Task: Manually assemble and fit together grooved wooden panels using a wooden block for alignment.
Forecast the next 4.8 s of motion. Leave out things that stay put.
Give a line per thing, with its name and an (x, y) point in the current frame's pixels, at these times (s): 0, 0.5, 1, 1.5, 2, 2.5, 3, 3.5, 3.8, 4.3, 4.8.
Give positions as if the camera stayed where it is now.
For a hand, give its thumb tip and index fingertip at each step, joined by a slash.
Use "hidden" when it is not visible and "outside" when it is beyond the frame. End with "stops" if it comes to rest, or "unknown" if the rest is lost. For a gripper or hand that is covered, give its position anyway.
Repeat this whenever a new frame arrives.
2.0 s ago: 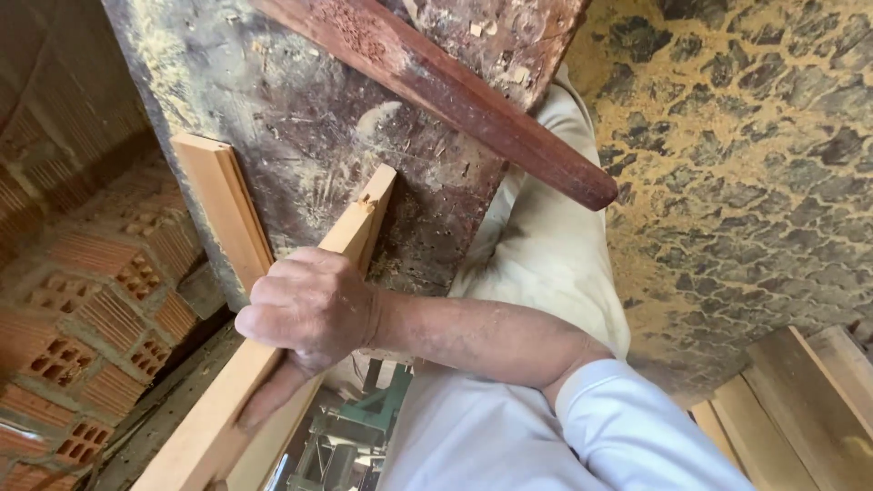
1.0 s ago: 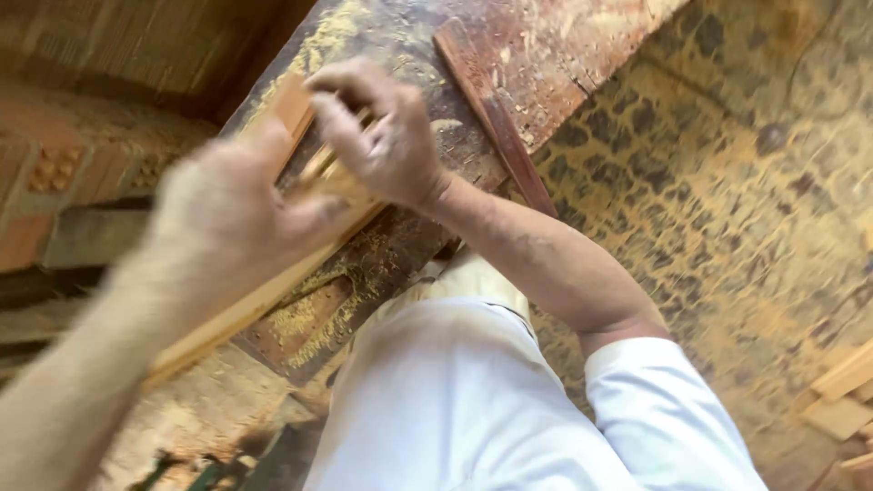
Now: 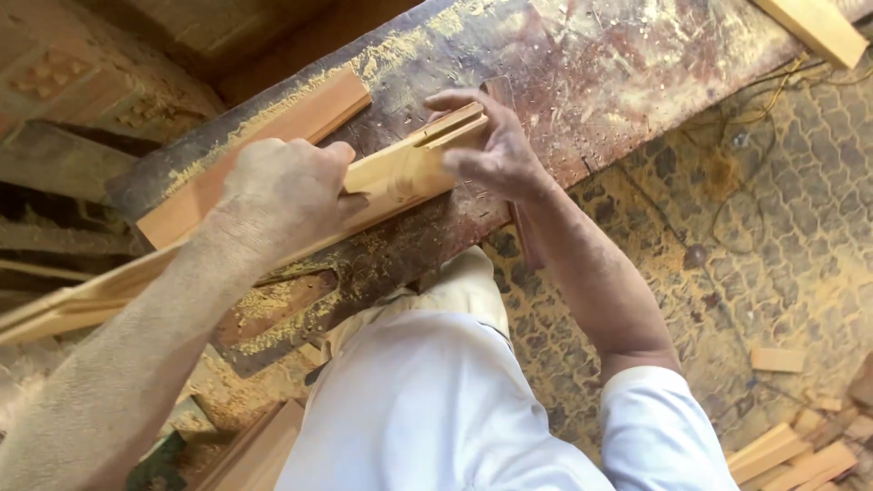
pale wooden door panel assembly: (307, 225) (319, 234) (346, 212) (268, 248) (253, 256) (295, 225) (268, 240) (285, 229) (280, 235) (286, 266) (326, 226)
dark reddish wooden striking block: (521, 205) (521, 205) (521, 205) (521, 205) (521, 205) (506, 235) (410, 140) (438, 197) (434, 211) (215, 490) (204, 457)
left hand: (366, 210)/(327, 186) (343, 238)/(300, 244) (388, 234)/(350, 207) (217, 248)/(166, 271) (541, 235)/(506, 210) (508, 262)/(506, 235) (458, 314)/(412, 322) (462, 260)/(419, 249) (455, 268)/(417, 249) (352, 456)/(288, 443) (240, 449)/(218, 447)
right hand: (450, 146)/(435, 113) (459, 206)/(463, 156) (468, 202)/(431, 135) (455, 185)/(421, 161) (440, 176)/(415, 155) (447, 182)/(422, 157) (444, 181)/(423, 165) (438, 179)/(417, 159) (440, 177)/(423, 165) (479, 171)/(438, 134) (480, 154)/(467, 118)

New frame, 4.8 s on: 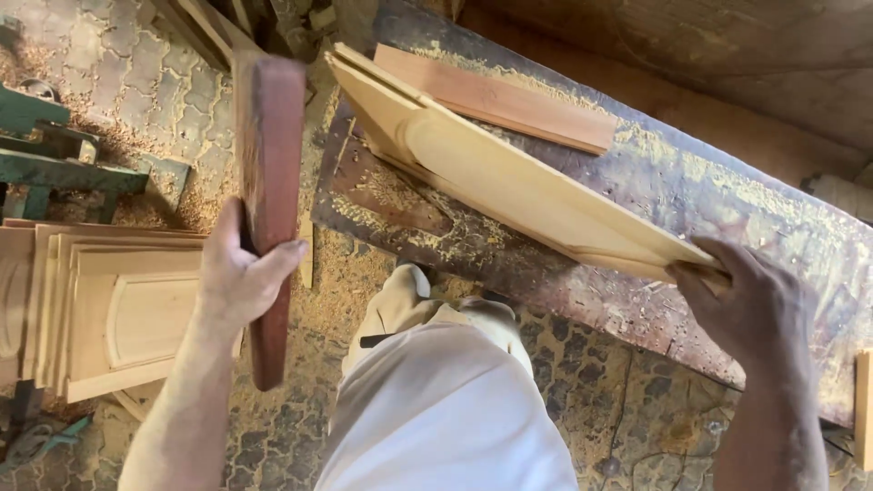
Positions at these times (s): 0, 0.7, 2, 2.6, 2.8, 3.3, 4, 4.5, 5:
pale wooden door panel assembly: (505, 184) (484, 141) (455, 144) (460, 153) (476, 157) (491, 171) (496, 192) (488, 189) (488, 189)
dark reddish wooden striking block: (270, 218) (320, 206) (304, 237) (333, 233) (282, 194) (312, 80) (211, 186) (335, 303) (429, 303)
left hand: (300, 246)/(275, 223) (333, 210)/(318, 181) (302, 249)/(304, 244) (333, 244)/(331, 223) (277, 217)/(267, 209) (278, 115)/(262, 71) (233, 223)/(196, 203) (333, 320)/(332, 298) (459, 327)/(456, 303)
right hand: (675, 273)/(695, 246) (441, 77)/(458, 62) (412, 92)/(437, 88) (397, 101)/(425, 96) (401, 95)/(423, 86) (403, 104)/(431, 98) (572, 236)/(587, 184) (812, 260)/(822, 237) (636, 406)/(650, 395)

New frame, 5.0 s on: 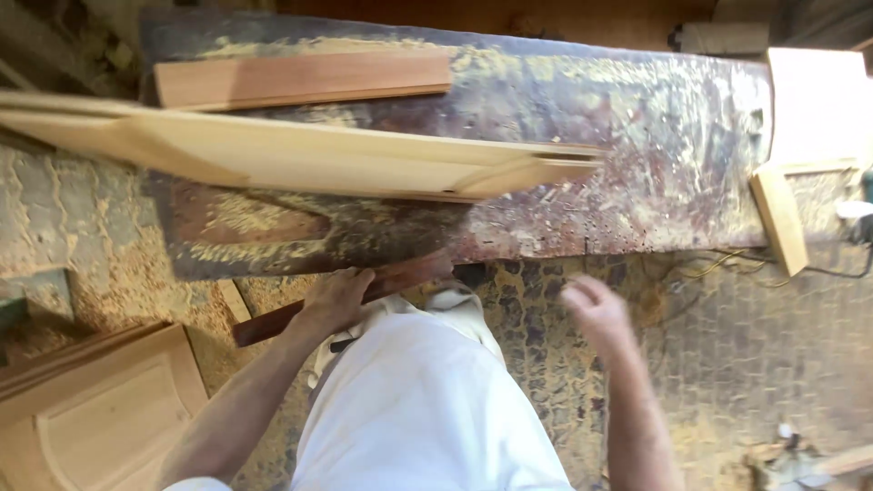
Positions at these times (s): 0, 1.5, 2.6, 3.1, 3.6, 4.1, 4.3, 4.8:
pale wooden door panel assembly: (314, 157) (314, 157) (314, 157) (314, 157) (377, 206) (379, 202) (379, 195) (315, 196)
dark reddish wooden striking block: (348, 295) (542, 237) (542, 237) (542, 237) (542, 237) (542, 237) (542, 237) (524, 237)
long grooved wooden frame strip: (303, 79) (320, 67) (603, 89) (601, 146) (338, 168) (335, 149) (312, 147) (187, 172)
left hand: (379, 304)/(368, 283) (503, 296)/(476, 293) (673, 201)/(674, 205) (637, 112)/(624, 74) (373, 212)/(311, 168) (382, 190)/(324, 153) (355, 198)/(298, 155) (309, 203)/(264, 161)
right hand: (562, 294)/(574, 277) (427, 96)/(412, 43) (663, 218)/(653, 204) (682, 186)/(696, 150) (539, 209)/(556, 167) (535, 203)/(567, 163) (535, 204)/(570, 164) (493, 234)/(485, 252)

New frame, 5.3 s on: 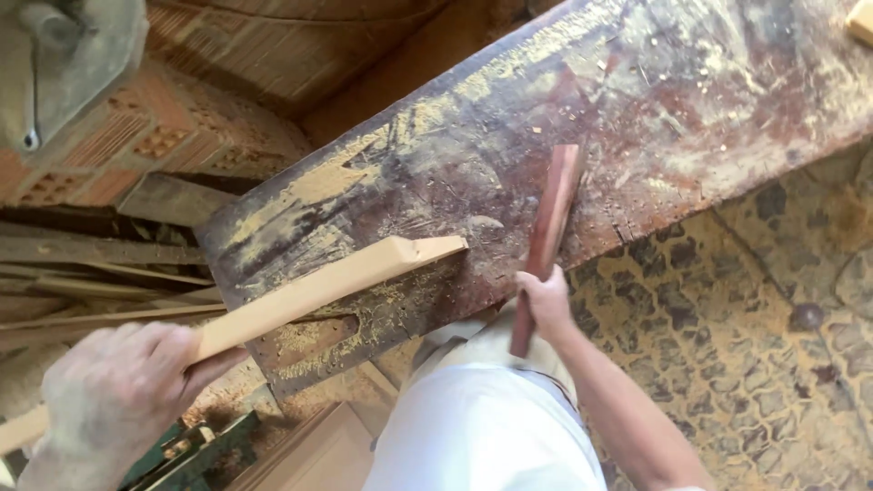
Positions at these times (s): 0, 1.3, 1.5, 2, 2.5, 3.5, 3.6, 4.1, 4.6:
pale wooden door panel assembly: (341, 284) (311, 309) (315, 308) (254, 375) (251, 376) (274, 329) (273, 334) (283, 311) (281, 328)
dark reddish wooden striking block: (546, 245) (458, 163) (490, 259) (167, 289) outside outside outside outside (107, 437)
long grooved wooden frame strip: (218, 334) (221, 309) (225, 309) (149, 395) (245, 294) (253, 243) (242, 252) (246, 229) (240, 264)
left hand: (241, 363)/(172, 367) (257, 328)/(216, 308) (257, 328)/(210, 315) (128, 414)/(136, 294) outside (53, 472)/outside (49, 474)/outside (49, 457)/(12, 414) (117, 445)/(83, 383)
right hand: (520, 270)/(529, 265) (633, 365)/(634, 248) (588, 333)/(598, 308) (339, 391)/(342, 306) (316, 314)/(288, 226) (337, 257)/(334, 214) (321, 268)/(324, 230) (338, 237)/(350, 195) (322, 263)/(326, 219)

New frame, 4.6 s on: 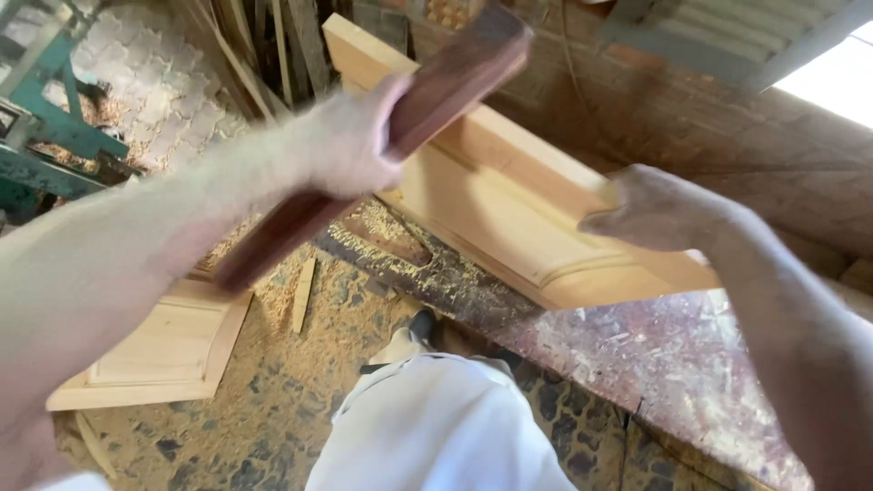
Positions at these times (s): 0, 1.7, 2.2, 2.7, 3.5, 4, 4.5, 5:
pale wooden door panel assembly: (498, 218) (502, 207) (486, 198) (470, 186) (487, 175) (487, 173) (474, 146) (446, 154)
dark reddish wooden striking block: (389, 143) hidden hidden (204, 84) (363, 89) (340, 139) (326, 169) (359, 206)
long grooved wooden frame strip: (525, 157) (516, 139) (506, 113) (520, 121) (525, 111) (513, 102) (533, 106) (486, 126)
right hand: (594, 224)/(604, 203) (585, 213)/(581, 189) (450, 135)/(471, 70) (448, 129)/(470, 47) (510, 147)/(544, 117) (501, 131)/(520, 109) (481, 114)/(527, 107) (514, 175)/(549, 166)

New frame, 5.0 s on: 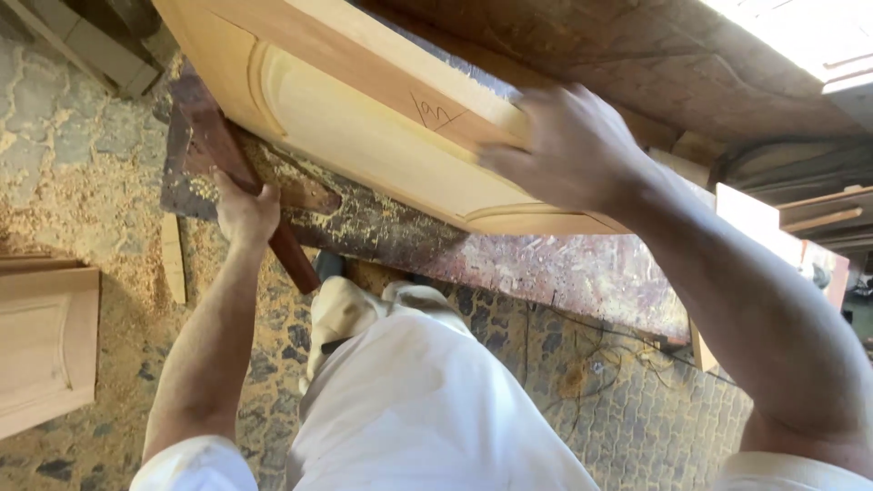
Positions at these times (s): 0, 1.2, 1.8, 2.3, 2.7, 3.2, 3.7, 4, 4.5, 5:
pale wooden door panel assembly: (389, 136) (426, 153) (412, 136) (477, 189) (417, 147) (419, 135) (432, 135) (448, 148) (497, 163) (569, 204)
dark reddish wooden striking block: (248, 184) hidden (503, 398) (625, 176) outside (216, 185) (292, 332) (276, 323) (264, 252) (366, 342)
long grooved wooden frame strip: (436, 95) (439, 101) (420, 83) (483, 129) (445, 74) (438, 78) (506, 67) (604, 95) (658, 236) (739, 258)
left hand: (271, 190)/(216, 173) (400, 255)/(364, 211) (559, 258)/(530, 208) (618, 252)/(589, 194) (323, 81)/outside (266, 245)/(222, 214) (309, 356)/(291, 342) (301, 341)/(280, 324) (296, 283)/(267, 268) (393, 348)/(361, 335)
right hand: (483, 161)/(515, 142) (519, 215)/(515, 198) (519, 212)/(513, 195) (573, 223)/(569, 187) (591, 184)/(596, 150) (621, 199)/(608, 165) (395, 23)/outside (582, 101)/(584, 74) (626, 242)/(632, 225) (664, 267)/(687, 245)

